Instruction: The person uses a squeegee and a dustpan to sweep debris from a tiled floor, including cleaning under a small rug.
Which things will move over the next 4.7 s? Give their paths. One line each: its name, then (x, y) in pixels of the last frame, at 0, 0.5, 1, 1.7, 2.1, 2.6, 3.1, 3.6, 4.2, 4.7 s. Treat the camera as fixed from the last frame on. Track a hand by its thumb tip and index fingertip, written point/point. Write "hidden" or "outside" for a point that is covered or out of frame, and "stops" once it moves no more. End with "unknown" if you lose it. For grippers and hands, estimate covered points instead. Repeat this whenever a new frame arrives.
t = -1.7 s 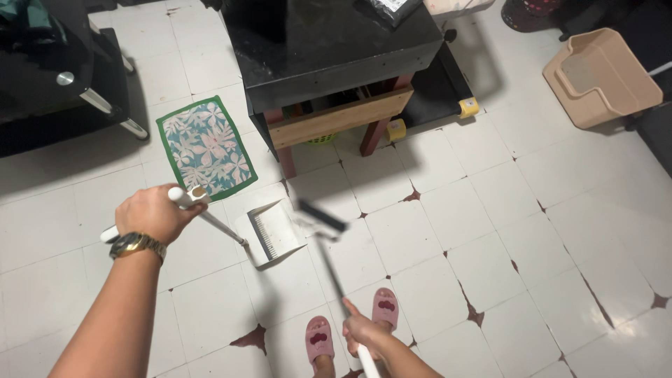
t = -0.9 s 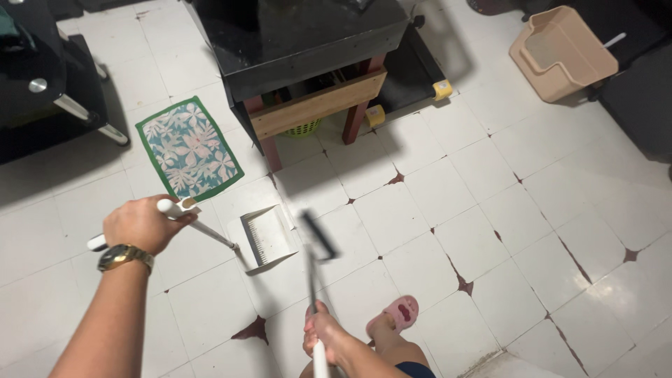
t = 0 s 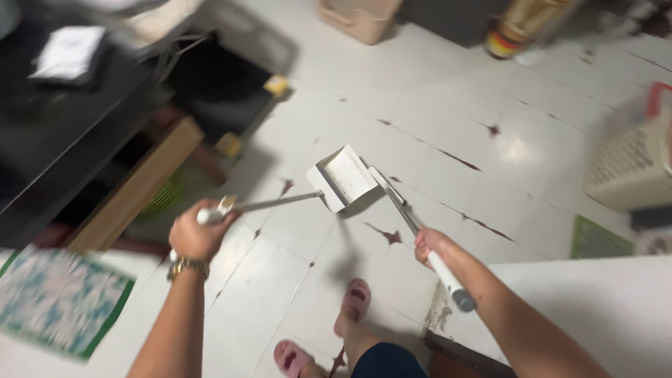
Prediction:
white long-handled dustpan: (340, 181) (391, 191) (380, 174) (380, 161) (387, 156) (383, 152) (379, 153) (374, 138) (404, 128) (440, 128)
long-handled squeegee with white grip: (413, 226) (499, 248) (475, 265) (466, 253) (395, 210) (453, 247) (428, 213) (404, 231) (505, 225) (468, 237)
left hand: (241, 217)/(219, 213) (287, 205)/(266, 202) (344, 138)/(330, 127) (347, 116)/(337, 104) (373, 116)/(366, 103) (373, 117)/(365, 105) (356, 105)/(349, 92) (360, 108)/(354, 99) (382, 80)/(372, 65) (411, 87)/(398, 73)
right hand: (417, 245)/(416, 229) (494, 266)/(501, 257) (459, 262)/(464, 266) (466, 260)/(467, 261) (392, 216)/(392, 214) (449, 254)/(450, 248) (430, 226)/(428, 222) (391, 232)/(392, 230) (505, 231)/(511, 235) (465, 230)/(459, 233)

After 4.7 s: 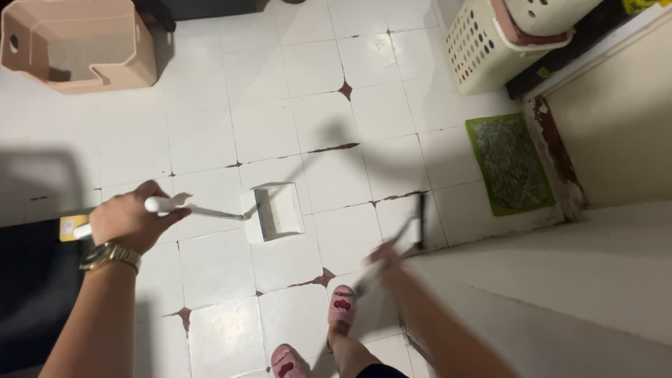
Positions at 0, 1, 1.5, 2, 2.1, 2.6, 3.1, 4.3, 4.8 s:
white long-handled dustpan: (269, 213) (293, 176) (294, 183) (256, 195) (250, 199) (224, 229) (188, 268) (193, 266) (186, 296)
long-handled squeegee with white grip: (393, 246) (453, 230) (388, 229) (365, 218) (328, 241) (390, 201) (286, 270) (280, 174) (279, 198)
left hand: (191, 216)/(162, 208) (242, 158)/(215, 146) (243, 151)/(219, 139) (190, 176)/(163, 166) (194, 179)/(168, 170) (115, 233)/(79, 228) (100, 279)/(66, 278) (96, 352)/(69, 376) outside
right hand: (385, 242)/(382, 246) (444, 222)/(437, 228) (397, 243)/(392, 248) (360, 238)/(360, 235) (337, 257)/(335, 252) (395, 219)/(383, 210) (302, 282)/(289, 271) (300, 180)/(281, 179) (283, 205)/(283, 209)

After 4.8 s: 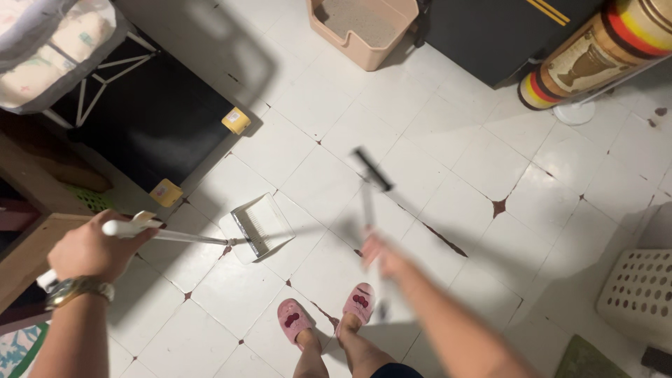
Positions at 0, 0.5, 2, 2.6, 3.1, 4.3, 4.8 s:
white long-handled dustpan: (254, 229) (245, 231) (143, 248) (140, 249) (152, 245) (130, 273) (137, 269)
long-handled squeegee with white grip: (371, 226) (403, 219) (285, 248) (273, 246) (312, 201) (293, 225) (242, 259)
left hand: (161, 233)/(125, 229) (122, 247)/(87, 240) (78, 231)/(43, 236) (70, 236)/(34, 237) (50, 256)/(18, 257) (45, 250)/(16, 242) (41, 273)/(11, 273)
right hand: (368, 234)/(364, 235) (417, 241)/(403, 220) (307, 269)/(297, 244) (293, 263)/(287, 247) (317, 223)/(311, 210) (317, 248)/(297, 233) (268, 270)/(256, 258)

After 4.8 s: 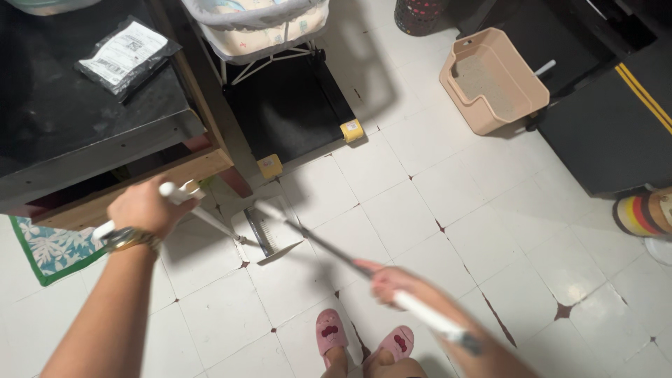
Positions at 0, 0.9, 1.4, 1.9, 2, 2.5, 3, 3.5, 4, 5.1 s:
white long-handled dustpan: (264, 232) (245, 244) (245, 246) (272, 239) (299, 234) (412, 227) (458, 238) (508, 269) (573, 296) (565, 284)
long-handled squeegee with white grip: (352, 264) (344, 276) (326, 271) (420, 275) (441, 277) (502, 346) outside outside (467, 329) outside
left hand: (200, 202)/(175, 192) (157, 227)/(116, 227) (166, 223)/(128, 224) (189, 235)/(154, 226) (208, 230)/(176, 219) (278, 260)/(255, 263) (342, 246)/(319, 241) (460, 216)/(442, 191) (587, 239)/(586, 215) (596, 239)/(598, 217)
right hand: (379, 285)/(360, 268) (378, 306)/(353, 284) (339, 297)/(321, 285) (437, 309)/(425, 278) (455, 307)/(448, 278) (495, 355)/(507, 363) outside outside (463, 330)/(449, 321) outside

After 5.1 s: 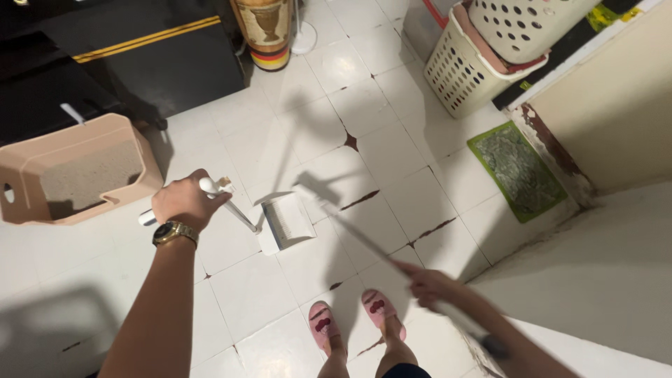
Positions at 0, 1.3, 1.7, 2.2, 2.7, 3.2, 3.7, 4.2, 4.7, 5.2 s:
white long-handled dustpan: (280, 223) (408, 170) (440, 168) (469, 156) (479, 142) (453, 104) (454, 87) (462, 81) (445, 92) (547, 99)
long-handled squeegee with white grip: (391, 259) (521, 238) (396, 246) (555, 229) (437, 240) (517, 186) (464, 204) (431, 193) (490, 127) (561, 116)
left hand: (232, 196)/(208, 186) (340, 134)/(324, 117) (368, 125)/(353, 111) (376, 116)/(353, 104) (398, 100)/(377, 85) (380, 83)/(361, 70) (396, 72)/(381, 60) (402, 67)/(387, 57) (384, 64)/(366, 48) (531, 69)/(530, 54)
right hand: (407, 285)/(396, 265) (478, 247)/(477, 233) (398, 263)/(393, 250) (541, 247)/(538, 233) (439, 273)/(433, 258) (509, 207)/(505, 193) (484, 236)/(470, 212) (441, 207)/(437, 206) (502, 124)/(501, 122) (570, 98)/(564, 97)

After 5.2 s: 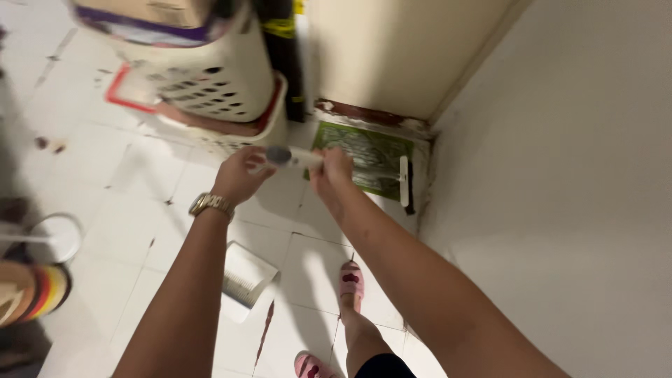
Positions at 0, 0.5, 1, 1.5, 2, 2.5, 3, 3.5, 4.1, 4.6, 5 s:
long-handled squeegee with white grip: (341, 168) (362, 144) (286, 82) (175, 12) (183, 4) (372, 50) (414, 206) (414, 202) (452, 175) (456, 193) (476, 225)
small green-edged gray rug: (365, 160) (365, 160) (365, 160) (365, 160) (336, 204) (351, 148) (351, 151) (365, 178) (404, 175) (406, 192) (374, 168)
left hand: (274, 170)/(262, 153) (315, 158)/(304, 143) (291, 159)/(281, 158) (280, 191)/(264, 195) (291, 210)/(279, 216) (340, 127)/(333, 129) (338, 130)/(327, 124) (354, 152)/(347, 147) (381, 147)/(372, 144) (392, 152)/(383, 148) (323, 155)/(315, 157)
right hand: (331, 151)/(329, 150) (354, 125)/(347, 125) (290, 93)/(291, 94) (177, 33)/(182, 10) (192, 24)/(198, 6) (376, 59)/(363, 58) (414, 201)/(413, 200) (416, 194)/(422, 200) (459, 173)/(466, 178) (452, 186)/(471, 192) (474, 243)/(473, 221)

